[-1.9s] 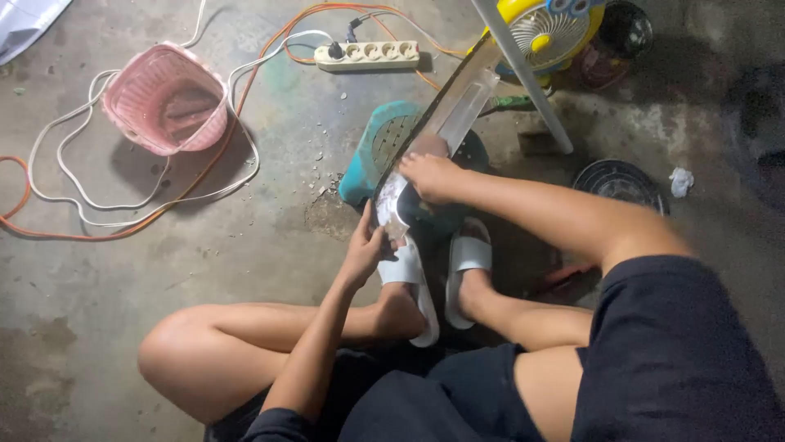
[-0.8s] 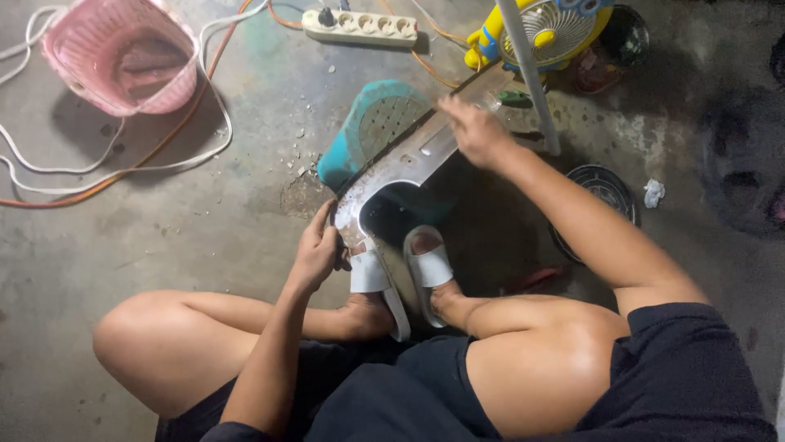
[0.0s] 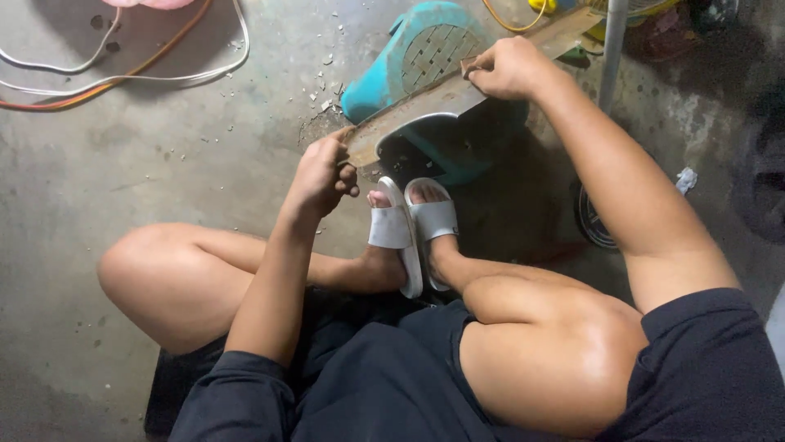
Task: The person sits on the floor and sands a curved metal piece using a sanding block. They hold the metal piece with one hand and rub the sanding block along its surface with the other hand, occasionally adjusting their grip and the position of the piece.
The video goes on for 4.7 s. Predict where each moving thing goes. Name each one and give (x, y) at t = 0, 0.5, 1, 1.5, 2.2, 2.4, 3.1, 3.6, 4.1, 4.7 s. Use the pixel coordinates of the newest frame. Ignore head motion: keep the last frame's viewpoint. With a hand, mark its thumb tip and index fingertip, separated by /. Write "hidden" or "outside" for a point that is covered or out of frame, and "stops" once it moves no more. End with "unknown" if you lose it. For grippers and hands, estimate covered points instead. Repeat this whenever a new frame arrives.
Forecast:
curved metal chain guard: (460, 90) (467, 85) (466, 90) (472, 91) (476, 82) (478, 89) (475, 96) (474, 100) (473, 94) (475, 94)
brown folded sandpaper: (471, 68) (473, 67) (480, 61) (494, 66) (471, 77) (508, 64) (510, 62) (509, 69) (480, 85) (487, 82)
left hand: (337, 141)/(356, 128) (344, 143)/(365, 125) (352, 161)/(363, 128) (355, 158)/(368, 131) (350, 141)/(367, 127) (356, 153)/(362, 133) (363, 161)/(366, 131) (367, 166)/(370, 134) stops
right hand: (477, 76)/(477, 69) (478, 77)/(483, 75) (475, 76)/(468, 68) (471, 89)/(465, 77) (440, 88)/(446, 98) (479, 81)/(490, 87) (486, 82)/(478, 72) (485, 85)/(478, 75) (453, 104)/(447, 92) (459, 101)/(455, 87)

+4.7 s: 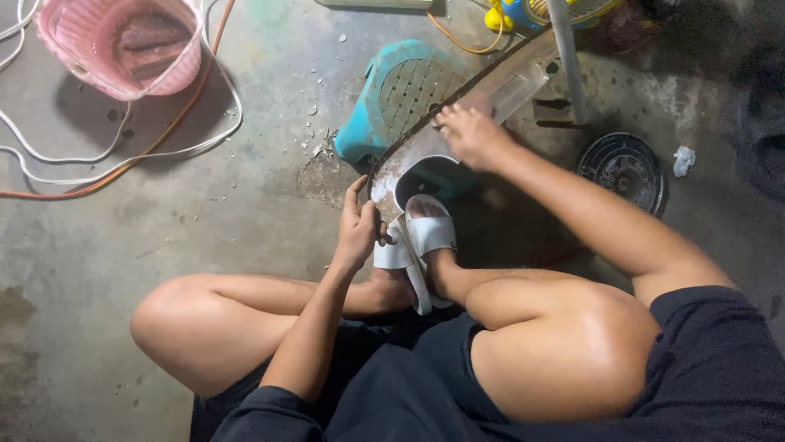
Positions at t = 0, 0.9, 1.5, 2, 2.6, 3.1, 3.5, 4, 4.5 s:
brown folded sandpaper: (467, 108) (459, 113) (462, 112) (486, 97) (482, 99) (494, 94) (484, 95) (493, 92) (467, 107)
right hand: (445, 130)/(439, 117) (438, 134)/(428, 128) (438, 137)/(430, 125) (454, 118)/(451, 106) (453, 120)/(450, 108) (464, 110)/(464, 98) (454, 119)/(452, 108) (462, 107)/(460, 99) (446, 127)/(438, 116)

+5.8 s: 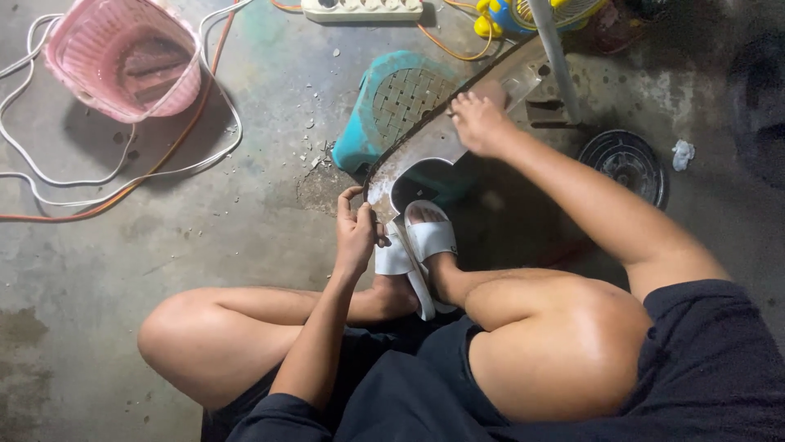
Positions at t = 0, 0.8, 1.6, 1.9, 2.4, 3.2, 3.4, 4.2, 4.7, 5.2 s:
brown folded sandpaper: (483, 95) (470, 106) (458, 113) (454, 117) (481, 100) (465, 109) (463, 112) (458, 119) (419, 150) (422, 138)
right hand: (454, 117)/(453, 102) (446, 124)/(440, 112) (434, 138)/(429, 125) (432, 144)/(425, 128) (452, 124)/(450, 111) (438, 133)/(434, 123) (442, 136)/(438, 125) (438, 148)/(427, 131) (403, 194)/(384, 175) (404, 174)/(393, 159)

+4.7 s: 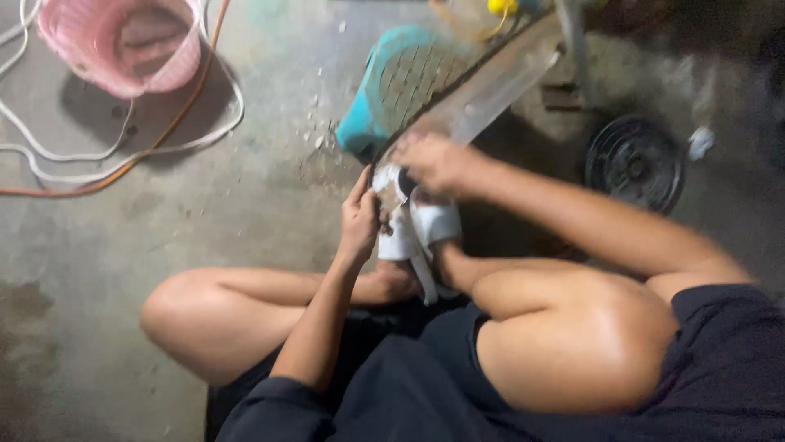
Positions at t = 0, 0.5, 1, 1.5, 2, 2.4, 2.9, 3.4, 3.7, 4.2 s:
brown folded sandpaper: (426, 133) (429, 120) (409, 159) (406, 150) (429, 126) (413, 147) (420, 134) (460, 98) (451, 104) (423, 134)
left hand: (370, 192)/(370, 167) (373, 192)/(374, 169) (378, 189)/(380, 168) (369, 184)/(370, 166) (373, 182)/(376, 165) (375, 182)/(379, 164) (369, 180)/(374, 164) (364, 175)/(376, 167) (366, 174)/(378, 163) (374, 179)/(383, 162)
right hand: (408, 178)/(389, 158) (409, 157)/(398, 142) (400, 194)/(386, 189) (393, 186)/(380, 177) (411, 163)/(403, 160) (400, 182)/(391, 181) (401, 168)/(389, 163) (425, 120)/(438, 128) (418, 128)/(424, 132) (409, 169)/(400, 168)

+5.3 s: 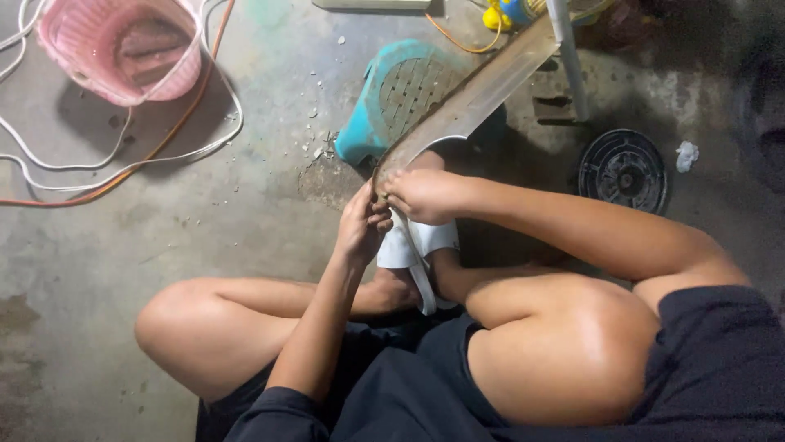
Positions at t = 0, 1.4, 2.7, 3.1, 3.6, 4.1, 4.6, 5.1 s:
brown folded sandpaper: (421, 166) (419, 149) (415, 219) (409, 228) (407, 221) (393, 235) (377, 222) (396, 223)
left hand: (368, 185)/(380, 172) (374, 184)/(371, 169) (401, 214)/(393, 204) (400, 210)/(391, 185) (392, 210)/(393, 193) (384, 218)/(386, 201) (355, 204)/(353, 187) (379, 209)/(382, 193)
right hand: (391, 200)/(389, 198) (425, 168)/(425, 130) (391, 197)/(394, 212) (399, 220)/(394, 217) (407, 209)/(405, 197) (417, 234)/(414, 229) (414, 211)/(420, 218) (404, 218)/(389, 193)

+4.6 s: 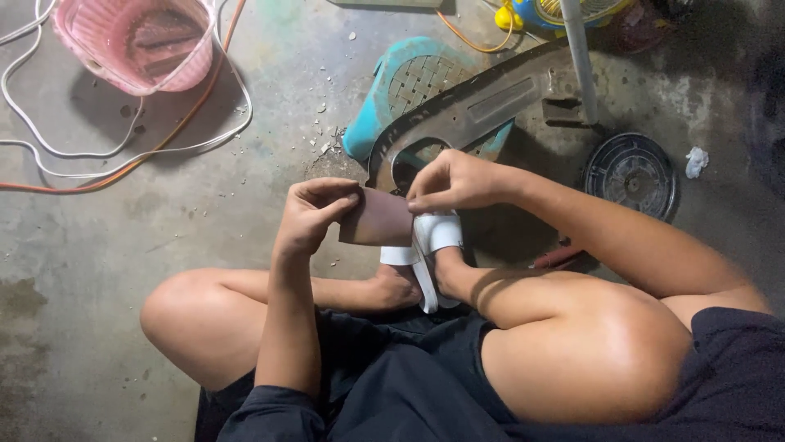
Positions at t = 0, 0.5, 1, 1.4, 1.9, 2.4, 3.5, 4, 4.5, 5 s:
brown folded sandpaper: (377, 219) (396, 219) (408, 220) (390, 231) (388, 209) (404, 220) (403, 184) (399, 187) (415, 172) (434, 120)
left hand: (354, 201)/(353, 184) (379, 206)/(381, 190) (390, 207)/(394, 189) (374, 210)/(375, 193) (358, 196)/(355, 181) (387, 216)/(386, 191) (379, 180)/(377, 168) (383, 183)/(378, 192) (361, 187)/(350, 169) (369, 175)/(367, 161)
right hand: (413, 207)/(419, 215) (403, 215)/(389, 190) (413, 216)/(418, 212) (418, 223)/(412, 226) (404, 194)/(408, 190) (412, 196)/(405, 188) (397, 194)/(399, 172) (389, 189)/(393, 179) (414, 175)/(410, 166) (447, 121)/(430, 114)

